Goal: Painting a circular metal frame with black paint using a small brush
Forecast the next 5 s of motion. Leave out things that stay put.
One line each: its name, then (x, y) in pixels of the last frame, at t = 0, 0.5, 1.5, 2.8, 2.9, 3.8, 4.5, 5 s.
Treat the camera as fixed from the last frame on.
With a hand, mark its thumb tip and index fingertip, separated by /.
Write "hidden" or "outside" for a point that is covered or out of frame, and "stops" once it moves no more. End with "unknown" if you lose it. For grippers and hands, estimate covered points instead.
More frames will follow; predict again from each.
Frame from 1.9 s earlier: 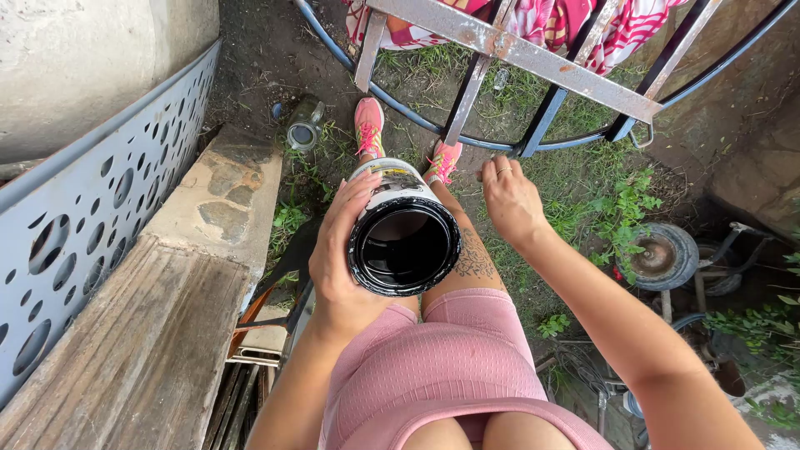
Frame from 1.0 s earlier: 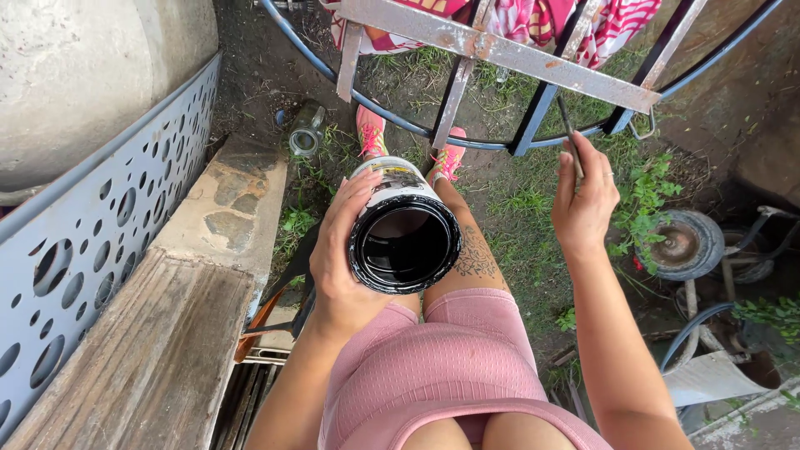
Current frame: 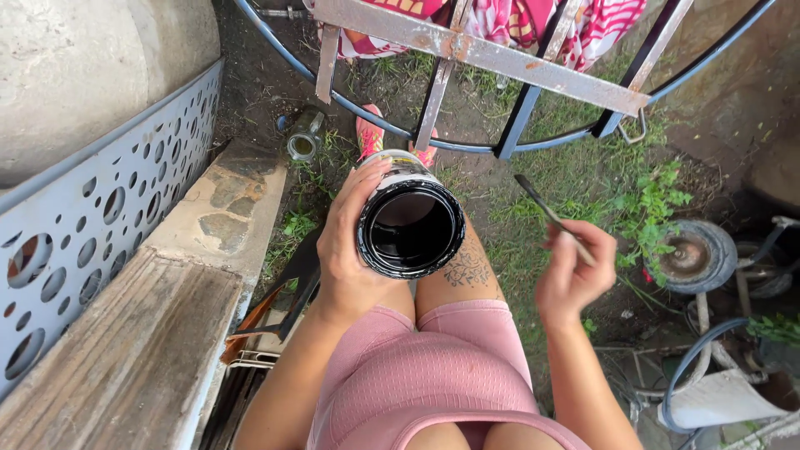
open can of black paint: (406, 219) (480, 251) (483, 270) (324, 237) (322, 238) (322, 224) (323, 212) (315, 212)
small paintbrush: (554, 219) (558, 319) (572, 233) (456, 97) (458, 95) (462, 85) (447, 166) (458, 98)
left hand: (432, 237)/(376, 178) (484, 262)/(453, 220) (510, 283)/(445, 246) (364, 252)/(276, 210) (361, 251)/(274, 210) (356, 236)/(276, 195) (358, 226)/(277, 180) (351, 224)/(270, 178)
right hand: (565, 231)/(566, 224) (578, 363)/(575, 332) (629, 221)/(614, 227) (461, 108)/(459, 100) (464, 107)/(461, 96) (467, 93)/(462, 86) (443, 169)/(442, 160) (466, 100)/(458, 93)

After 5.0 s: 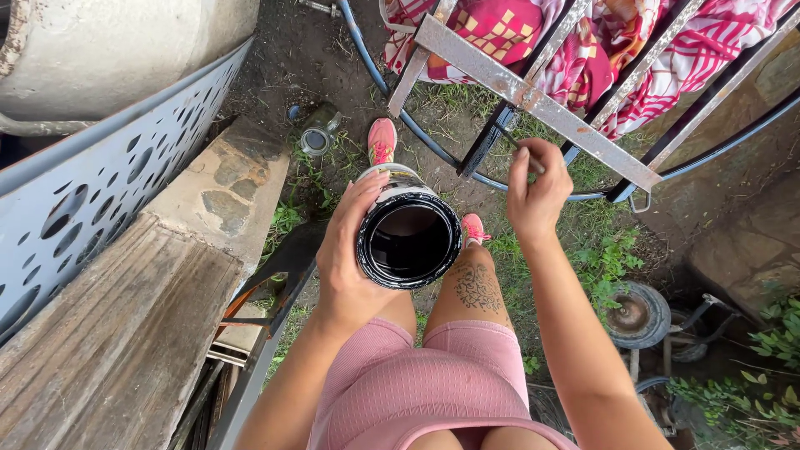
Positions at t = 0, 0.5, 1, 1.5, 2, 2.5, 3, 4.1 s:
open can of black paint: (406, 230) (391, 236) (397, 243) (410, 241) (417, 231) (407, 228) (398, 224) (405, 223)
small paintbrush: (519, 148) (497, 175) (490, 188) (485, 190) (474, 210) (517, 143) (519, 143) (505, 181)
left hand: (429, 247)/(379, 191) (417, 252)/(362, 199) (420, 259)/(367, 207) (433, 260)/(382, 205) (440, 250)/(390, 192) (429, 246)/(379, 190) (423, 242)/(368, 186) (427, 242)/(378, 185)
right hand: (526, 151)/(520, 143) (499, 191)/(497, 177) (488, 205)/(491, 190) (483, 204)/(487, 192) (473, 222)/(473, 209) (516, 157)/(517, 143) (525, 156)/(524, 143) (505, 195)/(505, 182)

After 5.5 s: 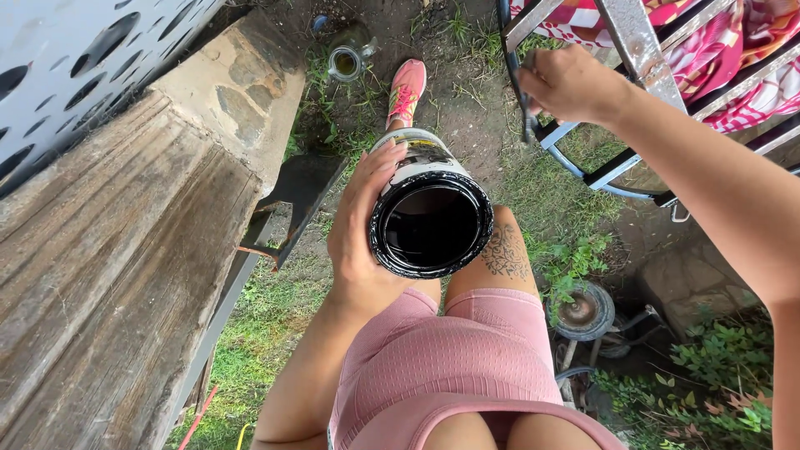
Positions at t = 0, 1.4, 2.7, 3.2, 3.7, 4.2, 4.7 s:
open can of black paint: (426, 209) (510, 204) (666, 368) (657, 372) (663, 383) (585, 335) (543, 300)
small paintbrush: (528, 100) (604, 153) (717, 444) (733, 419) (727, 419) (616, 257) (520, 151)
left hand: (429, 226)/(388, 174) (523, 222)/(487, 158) (660, 376)/(671, 343) (644, 377)/(663, 356) (656, 390)/(672, 371) (597, 339)/(583, 318) (545, 318)/(536, 279)
right hand: (516, 78)/(537, 107) (607, 144)/(613, 150) outside/(716, 438) (766, 434)/(746, 414) (765, 428)/(742, 418) (639, 262)/(629, 257) (529, 174)/(521, 166)

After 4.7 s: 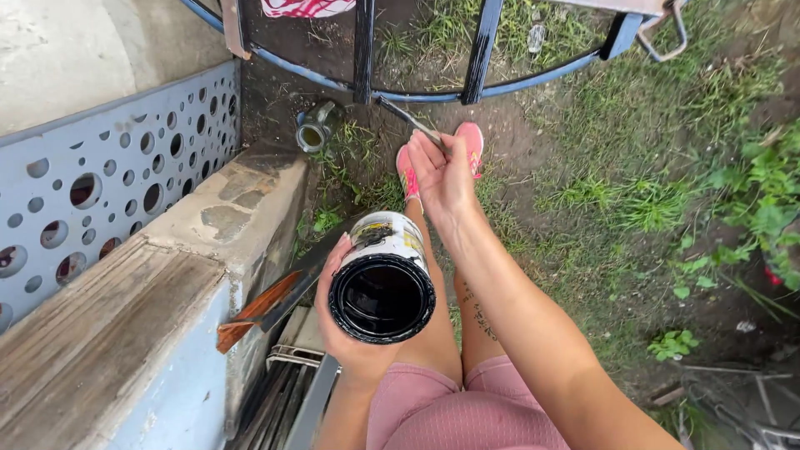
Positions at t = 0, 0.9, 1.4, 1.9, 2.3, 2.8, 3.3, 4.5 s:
open can of black paint: (382, 281) (361, 295) (348, 304) (330, 314) (308, 317) (303, 317) (299, 315) (288, 334)
small paintbrush: (414, 122) (408, 122) (409, 114) (425, 54) (443, 51) (457, 48) (447, 57) (379, 217)
left hand: (417, 301)/(336, 262) (383, 313)/(317, 271) (371, 317)/(303, 278) (353, 329)/(285, 289) (332, 340)/(261, 296) (327, 338)/(255, 295) (325, 333)/(254, 295) (318, 351)/(246, 315)
right hand: (442, 137)/(430, 135) (437, 142)/(424, 134) (438, 136)/(428, 128) (455, 80)/(452, 66) (425, 35)/(427, 38) (440, 32)/(441, 34) (430, 40)/(428, 37) (390, 229)/(388, 220)

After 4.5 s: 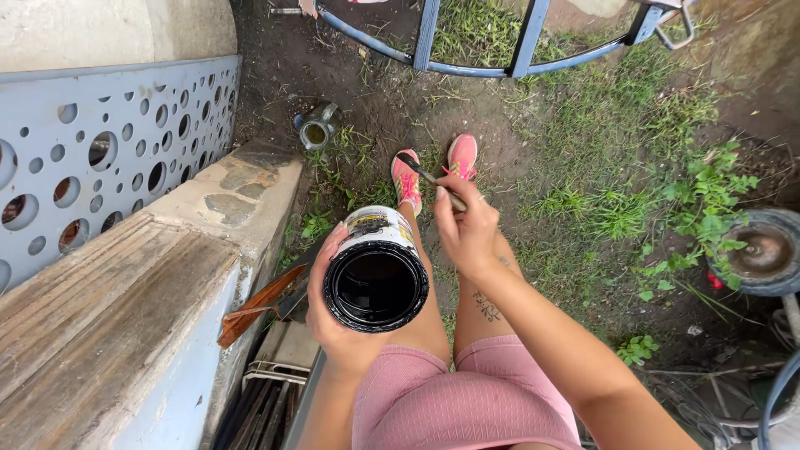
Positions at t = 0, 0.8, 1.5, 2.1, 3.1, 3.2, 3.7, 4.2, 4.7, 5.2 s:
open can of black paint: (375, 273) (497, 310) (705, 331) (785, 340) (746, 221) (745, 231) (718, 304) (702, 346) outside (739, 200)
small paintbrush: (432, 180) (765, 264) outside outside outside outside outside outside hidden outside
left hand: (403, 291)/(332, 250) (543, 324)/(450, 279) (737, 334)/(644, 335) outside/(715, 352) outside/(670, 228) (799, 248)/(662, 242) outside/(622, 311) (772, 334)/(614, 369) outside (379, 290)/(414, 296)
right hand: (443, 192)/(441, 184) outside outside outside outside outside outside outside unknown

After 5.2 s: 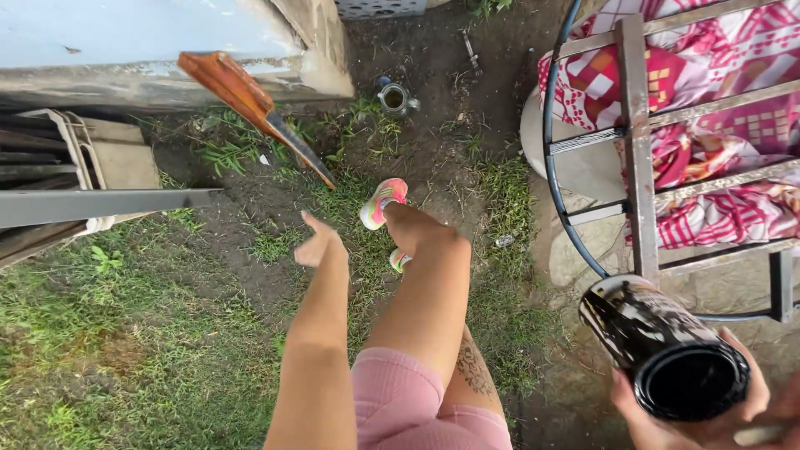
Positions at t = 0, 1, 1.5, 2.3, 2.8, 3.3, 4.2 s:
open can of black paint: (662, 350) (685, 339) (689, 313) (545, 204) (495, 129) (546, 59) outside
small paintbrush: (765, 434) (770, 439) (780, 412) (681, 239) (652, 136) (605, 70) (600, 60)
left hand: (302, 211)/(308, 249) (382, 234)/(381, 232) (427, 230)/(423, 202) (526, 215)/(562, 153) (494, 142)/(497, 71) (534, 53)/(532, 17) outside
right hand: (614, 372)/(732, 347) (636, 366)/outside (622, 327)/outside (459, 294)/(658, 233) (628, 160)/(654, 138) (586, 93)/(603, 74) (583, 76)/(595, 62)

